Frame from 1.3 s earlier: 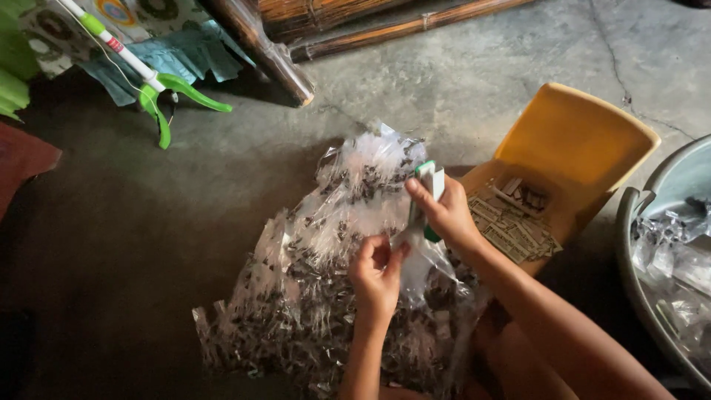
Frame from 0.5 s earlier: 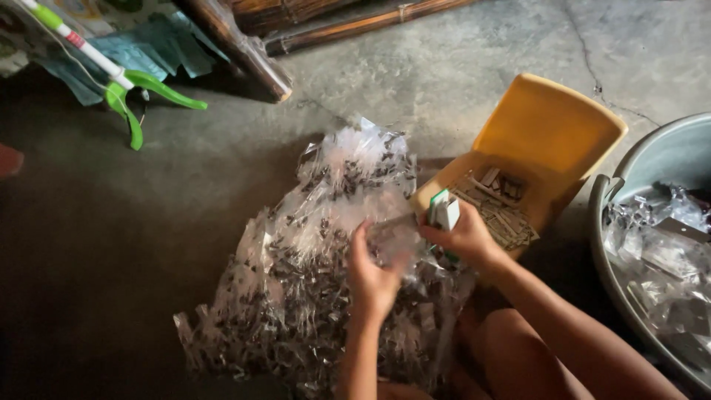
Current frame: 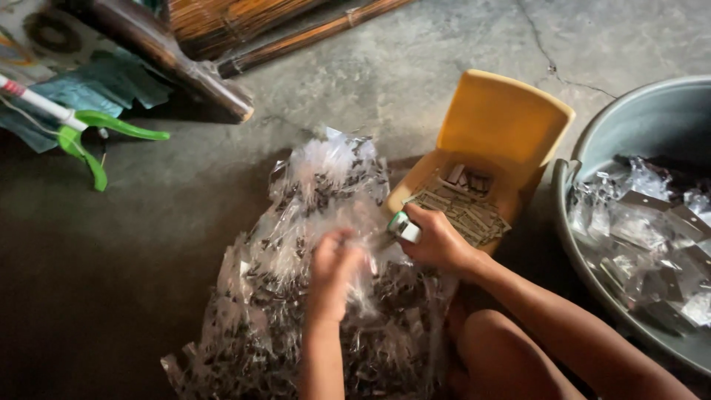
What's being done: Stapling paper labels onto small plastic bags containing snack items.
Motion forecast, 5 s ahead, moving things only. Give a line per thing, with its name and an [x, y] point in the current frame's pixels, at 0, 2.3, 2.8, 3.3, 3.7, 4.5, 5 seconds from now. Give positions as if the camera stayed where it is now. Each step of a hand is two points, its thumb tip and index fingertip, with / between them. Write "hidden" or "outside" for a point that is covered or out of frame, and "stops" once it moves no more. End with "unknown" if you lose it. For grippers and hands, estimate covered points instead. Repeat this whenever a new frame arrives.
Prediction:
green and white stapler: [404, 228] hidden [412, 197] [455, 197] [432, 202] [441, 207] [396, 197]
printed paper label: hidden [418, 207] [414, 217] [427, 217] [400, 219] [387, 223] [348, 211]
small clear snack bag: hidden hidden hidden [339, 219] [342, 216] [317, 177] [350, 229]
left hand: [359, 248]/[355, 238] [423, 213]/[405, 204] [407, 208]/[410, 203] [351, 224]/[342, 231] [342, 216]/[339, 226] [342, 184]/[314, 177] [368, 231]/[341, 226]
right hand: [401, 242]/[404, 228] [620, 254]/[617, 239] [416, 203]/[414, 188] [443, 216]/[444, 199] [417, 218]/[421, 203] [412, 227]/[416, 204] [371, 214]/[376, 198]

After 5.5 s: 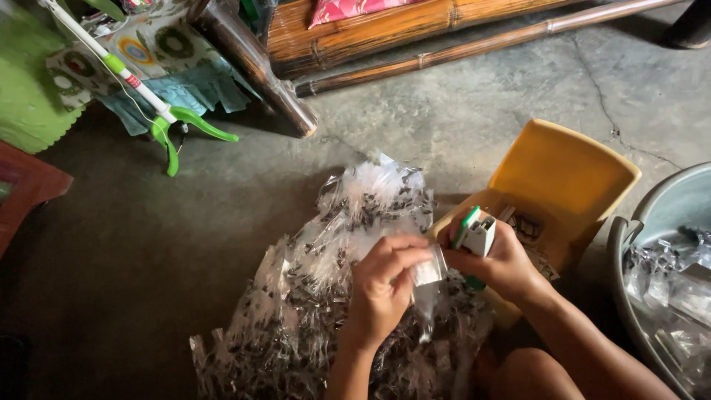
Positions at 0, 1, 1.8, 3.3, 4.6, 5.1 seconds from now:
green and white stapler: [474, 237] [466, 221] [489, 217] [444, 229] [457, 207] [442, 222]
printed paper label: [428, 258] [408, 243] [443, 220] [396, 255] [419, 213] [407, 238]
small clear snack bag: [427, 284] [420, 273] [446, 243] [409, 277] [417, 241] [421, 260]
small clear snack bag: hidden hidden [397, 256] [384, 272] hidden hidden
left hand: [423, 256]/[428, 254] [413, 245]/[402, 243] [403, 263]/[396, 265] [386, 268]/[388, 258] [363, 216]/[369, 216] [358, 252]/[356, 253]
right hand: [448, 259]/[450, 238] [438, 229]/[442, 215] [465, 223]/[476, 215] [415, 250]/[419, 232] [430, 218]/[435, 206] [424, 234]/[429, 224]

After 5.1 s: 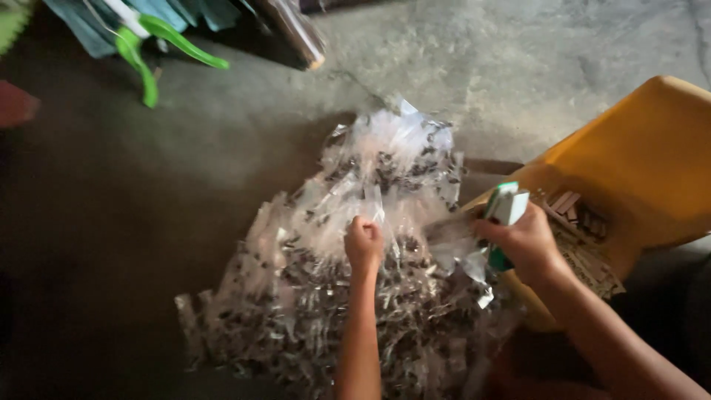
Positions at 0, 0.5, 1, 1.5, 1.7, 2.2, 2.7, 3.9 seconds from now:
green and white stapler: [504, 213] [464, 229] [512, 285] [497, 290] [491, 284] [492, 278] [526, 266] [499, 270]
printed paper label: [450, 228] [399, 244] [420, 320] [419, 331] [412, 318] [421, 309] [412, 311] [428, 288]
small clear snack bag: [467, 261] [429, 289] [455, 376] [456, 380] [446, 364] [453, 369] [437, 353] [444, 329]
small clear snack bag: [372, 207] [417, 320] [430, 348] hidden hidden hidden hidden hidden
left hand: [372, 223]/[369, 225] [434, 311]/[431, 309] [435, 344]/[427, 328] [448, 375]/[447, 360] [430, 343]/[435, 335] [453, 371]/[441, 333] [413, 303]/[408, 301] [430, 317]/[412, 308]
right hand: [475, 227]/[483, 212] [428, 243]/[442, 225] [459, 310]/[474, 282] [447, 313]/[462, 280] [444, 305]/[456, 274] [446, 301]/[456, 264] [496, 259]/[485, 236] [469, 297]/[473, 274]

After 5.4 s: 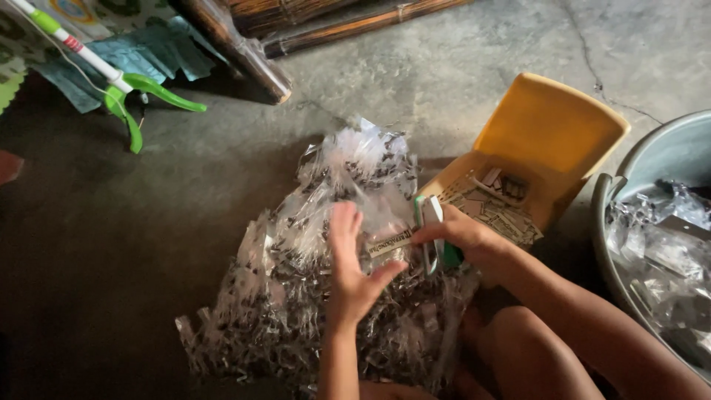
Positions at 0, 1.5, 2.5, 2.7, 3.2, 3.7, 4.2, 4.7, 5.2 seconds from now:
green and white stapler: [433, 231] hidden [453, 207] [443, 205] [460, 201] [399, 183] [426, 190] [437, 171] [434, 187]
printed paper label: [391, 242] outside hidden hidden hidden hidden hidden hidden hidden
printed paper label: hidden hidden [430, 227] [425, 222] [428, 213] [379, 190] [384, 218] [383, 219] [395, 226]
small clear snack bag: [386, 216] outside hidden hidden hidden hidden hidden hidden hidden
small clear snack bag: hidden hidden hidden hidden [343, 196] [358, 194] [395, 232] [400, 252] [415, 255]
left hand: [383, 244]/[332, 197] [395, 308]/[390, 298] [433, 233]/[426, 221] [409, 221]/[413, 217] [352, 211]/[346, 212] [369, 203]/[362, 204] [388, 220]/[385, 209] [385, 226]/[376, 219] [402, 230]/[392, 232]
right hand: [413, 237]/[416, 229] outside [436, 219]/[443, 210] [434, 220]/[438, 202] [444, 216]/[449, 206] [390, 193]/[394, 181] [404, 216]/[405, 197] [416, 170]/[414, 165] [413, 201]/[414, 191]

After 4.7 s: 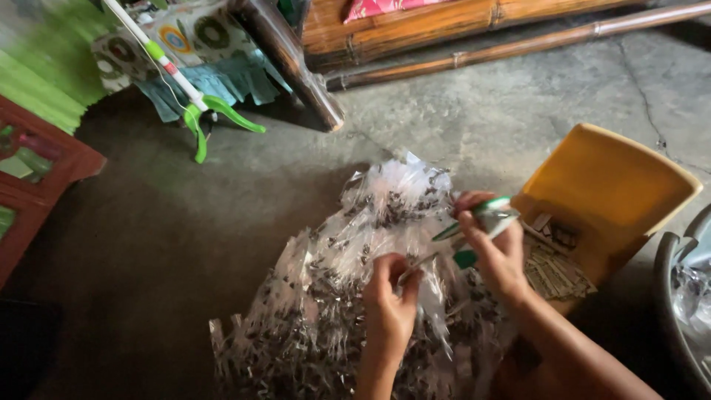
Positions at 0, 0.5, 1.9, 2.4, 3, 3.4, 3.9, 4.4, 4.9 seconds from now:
green and white stapler: [480, 222] [473, 236] [418, 236] [467, 230] [479, 223] [486, 220] [451, 227] [481, 225] [469, 231]
printed paper label: [418, 266] [428, 272] [385, 249] [417, 251] [428, 255] [421, 250] [425, 260] [436, 233] [422, 241]
small clear snack bag: [433, 302] [448, 306] [401, 271] [444, 274] [446, 287] [442, 292] [441, 299] [438, 252] [435, 258]
small clear snack bag: hidden hidden [384, 270] [422, 231] [430, 272] hidden hidden hidden hidden
left hand: [419, 272]/[410, 264] [435, 277]/[425, 278] [384, 291]/[388, 291] [431, 257]/[413, 225] [421, 259]/[431, 254] [416, 263]/[408, 253] [422, 269]/[417, 267] [355, 228]/[353, 225] [347, 245]/[343, 245]
right hand: [458, 219]/[455, 213] [450, 248]/[450, 238] [407, 245]/[411, 234] [446, 248]/[451, 225] [449, 245]/[454, 230] [447, 226]/[458, 214] [434, 222]/[437, 224] [458, 242]/[466, 231] [448, 246]/[450, 230]

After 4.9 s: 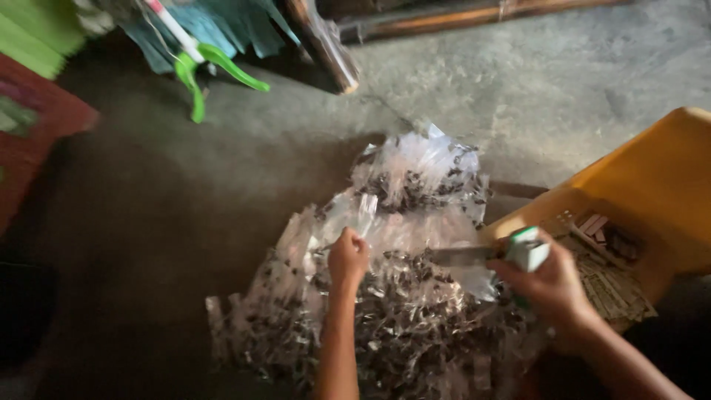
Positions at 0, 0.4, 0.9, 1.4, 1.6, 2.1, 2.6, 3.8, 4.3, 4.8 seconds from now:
green and white stapler: [527, 252] [464, 230] [520, 272] [560, 261] [476, 241] [486, 241] [464, 238] [498, 286] [514, 313] outside
printed paper label: [460, 257] [420, 234] [453, 288] [431, 303] [446, 306] [445, 301] [445, 294] [461, 312] [486, 319] outside
small clear snack bag: [475, 281] [433, 269] [475, 346] [467, 368] [482, 361] [487, 358] [494, 351] [421, 313] [513, 382] outside
small clear snack bag: [364, 216] [408, 234] [458, 312] hidden hidden hidden hidden hidden hidden hidden
left hand: [360, 240]/[356, 239] [412, 297]/[403, 295] [449, 304]/[446, 286] [432, 298]/[424, 289] [453, 310]/[443, 302] [455, 311]/[450, 300] [458, 306]/[447, 299] [434, 321]/[419, 275] [484, 317]/[482, 300] [431, 286]/[428, 272]
right hand: [495, 269]/[499, 247] [438, 244]/[449, 226] [469, 299]/[479, 268] [504, 269]/[509, 246] [455, 235]/[463, 242] [465, 225]/[468, 237] [441, 223]/[452, 234] [482, 312]/[479, 291] [522, 338]/[527, 313] outside

